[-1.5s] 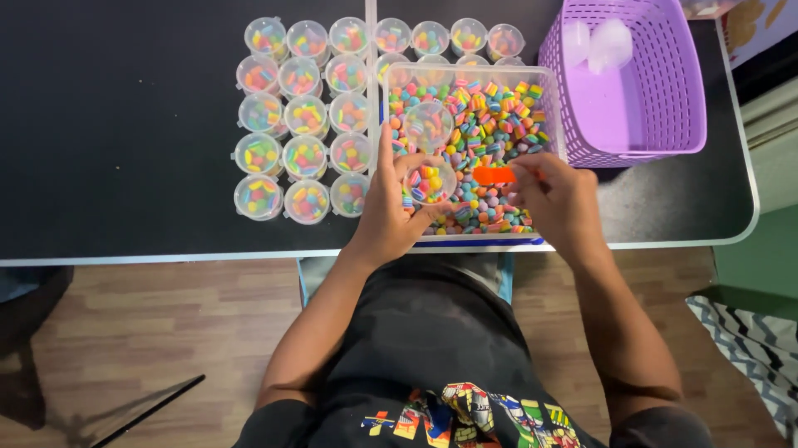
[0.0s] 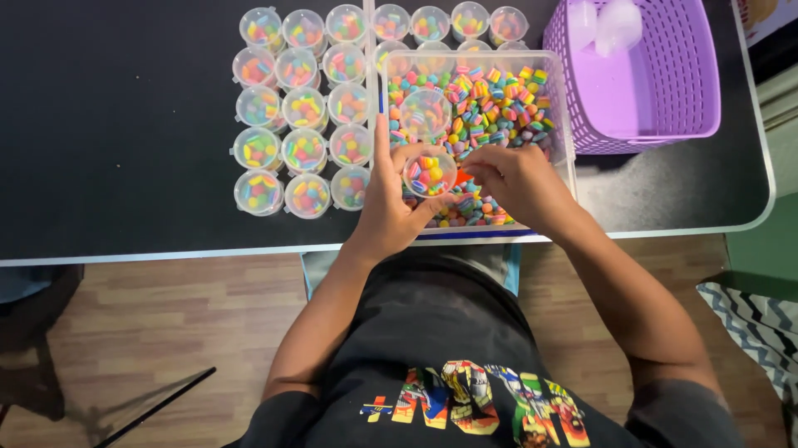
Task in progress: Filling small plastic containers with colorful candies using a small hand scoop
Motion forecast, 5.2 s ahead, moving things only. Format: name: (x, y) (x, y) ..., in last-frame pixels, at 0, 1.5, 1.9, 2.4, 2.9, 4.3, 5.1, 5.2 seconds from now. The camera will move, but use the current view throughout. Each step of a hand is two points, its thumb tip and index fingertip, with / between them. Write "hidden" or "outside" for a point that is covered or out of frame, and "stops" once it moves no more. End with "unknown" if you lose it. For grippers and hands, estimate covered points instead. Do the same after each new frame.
small orange scoop: (465, 177) (504, 151) (500, 157) (478, 164) (498, 154) (488, 170) (479, 169) (477, 169)
small clear lidded cup: (429, 173) (431, 176) (430, 179) (429, 181) (430, 181) (435, 183) (428, 190) (429, 188)
left hand: (459, 195)/(384, 115) (459, 197)/(386, 117) (458, 199)/(386, 117) (462, 200)/(386, 116) (459, 206)/(380, 117) (464, 216)/(415, 142) (462, 216)/(424, 177) (462, 218)/(424, 169)
right hand: (475, 170)/(466, 170) (524, 127)/(520, 131) (527, 135)/(523, 140) (502, 160)/(498, 151) (527, 162)/(520, 153) (508, 170)/(513, 163) (436, 206)/(435, 189) (434, 209)/(429, 191)

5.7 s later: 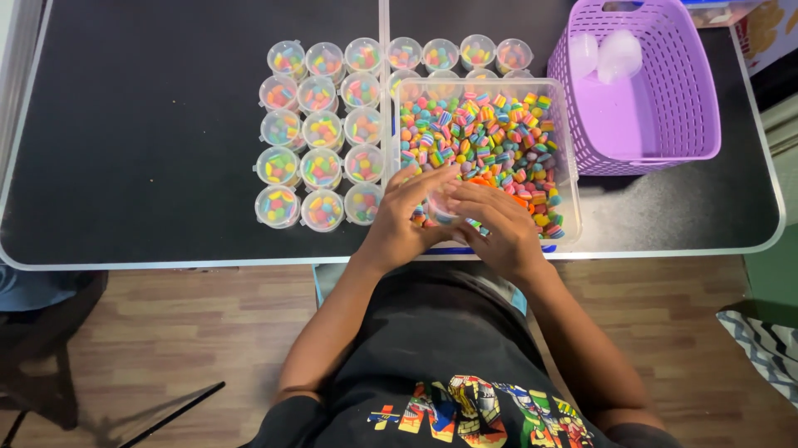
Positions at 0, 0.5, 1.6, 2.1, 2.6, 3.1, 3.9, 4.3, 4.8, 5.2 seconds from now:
small clear lidded cup: (444, 203) (447, 214) (449, 211) (446, 212) (447, 213) (445, 204) (394, 51) (404, 57) (407, 65) (409, 68)
left hand: (471, 237)/(458, 176) (468, 225)/(462, 190) (465, 219)/(457, 195) (464, 219)/(455, 196) (466, 221)/(458, 194) (465, 232)/(454, 172) (411, 62)/(399, 14) (419, 70)/(410, 33) (418, 72)/(423, 55) (412, 72)/(417, 63)
right hand: (442, 220)/(448, 207) (453, 214)/(456, 210) (457, 213)/(453, 202) (459, 217)/(452, 203) (457, 215)/(453, 201) (450, 217)/(458, 203) (450, 218)/(466, 185) (454, 217)/(465, 190) stops

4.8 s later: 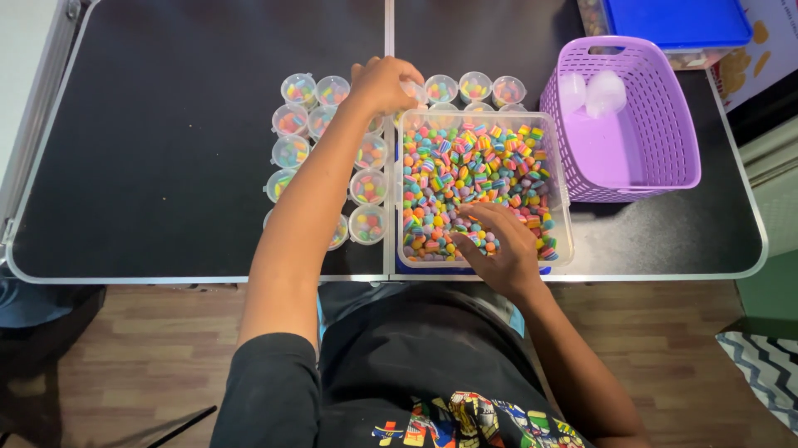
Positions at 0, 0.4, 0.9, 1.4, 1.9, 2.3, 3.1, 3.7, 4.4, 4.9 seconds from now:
small orange scoop: (471, 218) (471, 218) (471, 218) (471, 218) (471, 218) (471, 218) (471, 218) (471, 218) (487, 225) (485, 219)
small clear lidded cup: hidden hidden hidden (604, 93) (605, 92) (603, 90) (594, 153) (464, 209) (453, 193) (451, 195)
left hand: (419, 103)/(424, 88) (414, 103)/(418, 95) (447, 108)/(448, 91) (476, 204)/(474, 178) (473, 207)/(471, 181) (471, 209)/(470, 181) (479, 224)/(472, 183) (470, 237)/(468, 184) (470, 221)/(448, 164) (470, 221)/(419, 141)
right hand: (453, 235)/(461, 212) (452, 236)/(460, 213) (490, 211)/(494, 198) (629, 115)/(623, 94) (620, 107)/(620, 98) (632, 99)/(625, 106) (622, 155)/(618, 159) (479, 210)/(475, 197) (501, 235)/(506, 224) (505, 229)/(504, 218)

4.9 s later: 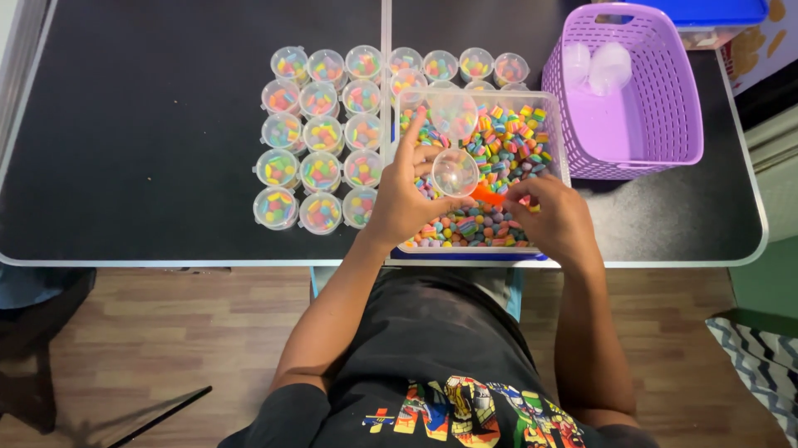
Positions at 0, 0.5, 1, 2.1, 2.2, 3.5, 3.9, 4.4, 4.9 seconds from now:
small orange scoop: (493, 197) (480, 202) (441, 211) (479, 220) (481, 217) (471, 223) (470, 222) (496, 211) (471, 158)
small clear lidded cup: (454, 173) (449, 165) (440, 155) (451, 164) stops
left hand: (473, 200)/(421, 114) (469, 193)/(419, 110) (459, 182)/(399, 105) (463, 192)/(447, 136) stops
right hand: (507, 209)/(507, 199) (506, 199)/(499, 195) (456, 205)/(453, 202) (491, 201)/(492, 199) (487, 202)/(487, 197) (490, 205)/(489, 195) (490, 206)/(490, 195) (536, 189)/(533, 180) (528, 136)/(526, 133)

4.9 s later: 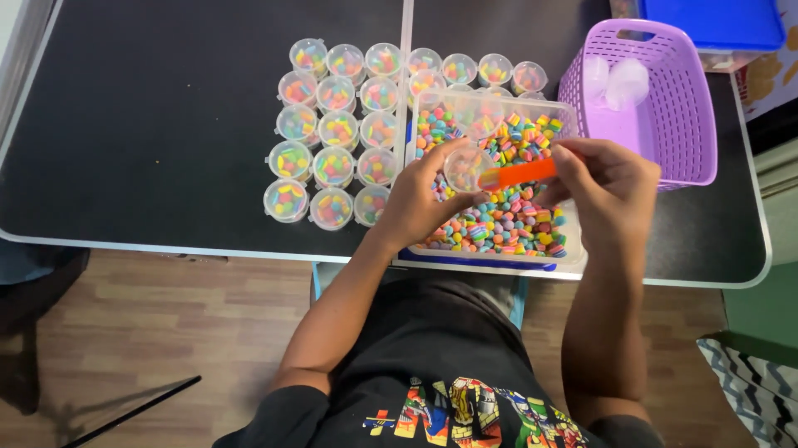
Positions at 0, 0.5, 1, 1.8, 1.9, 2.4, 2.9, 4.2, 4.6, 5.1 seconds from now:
small orange scoop: (521, 173) (478, 175) (470, 178) (535, 177) (517, 187) (500, 203) (497, 206) (489, 212) (476, 212) (479, 178)
small clear lidded cup: (469, 169) (472, 173) (471, 172) (467, 164) (470, 164) (467, 166) (467, 168) (453, 164) stops
left hand: (484, 200)/(468, 141) (487, 202)/(474, 144) (487, 204)/(475, 144) (484, 195)/(467, 138) (486, 196)/(473, 134) (482, 195)/(465, 137) (475, 200)/(467, 143) (472, 191)/(453, 137) (470, 189)/(448, 135) (467, 185)/(441, 132)
right hand: (554, 150)/(551, 147) (490, 168)/(488, 154) (488, 171)/(479, 163) (575, 175)/(575, 170) (547, 181)/(550, 172) (522, 196)/(519, 185) (518, 197)/(517, 188) (508, 203)/(503, 197) (498, 201)/(491, 196) (489, 169)/(481, 168)

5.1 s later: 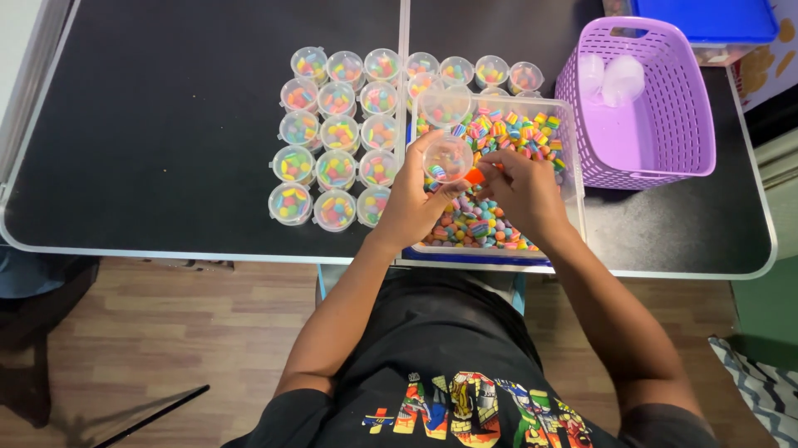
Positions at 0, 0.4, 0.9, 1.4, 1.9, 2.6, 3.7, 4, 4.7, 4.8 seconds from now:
small orange scoop: (475, 175) (491, 160) (482, 161) (474, 159) (482, 163) (517, 149) (470, 150) (463, 154) stops
small clear lidded cup: (448, 159) (446, 156) (449, 158) (448, 153) (447, 155) (454, 161) (459, 168) stops
left hand: (463, 182)/(436, 131) (463, 180)/(435, 128) (467, 184)/(440, 130) (466, 177)/(436, 123) (465, 179)/(436, 125) (473, 187)/(452, 133) (473, 193)/(460, 141) (475, 195)/(463, 152) (478, 195)/(460, 152) (476, 196)/(458, 159)
right hand: (485, 166)/(477, 166) (512, 149)/(507, 147) (492, 147)/(488, 147) (484, 150)/(478, 151) (491, 145)/(487, 149) (553, 135)/(543, 136) (471, 137)/(484, 131) (451, 134)/(471, 124) (432, 141)/(467, 151) (444, 134)/(466, 149)

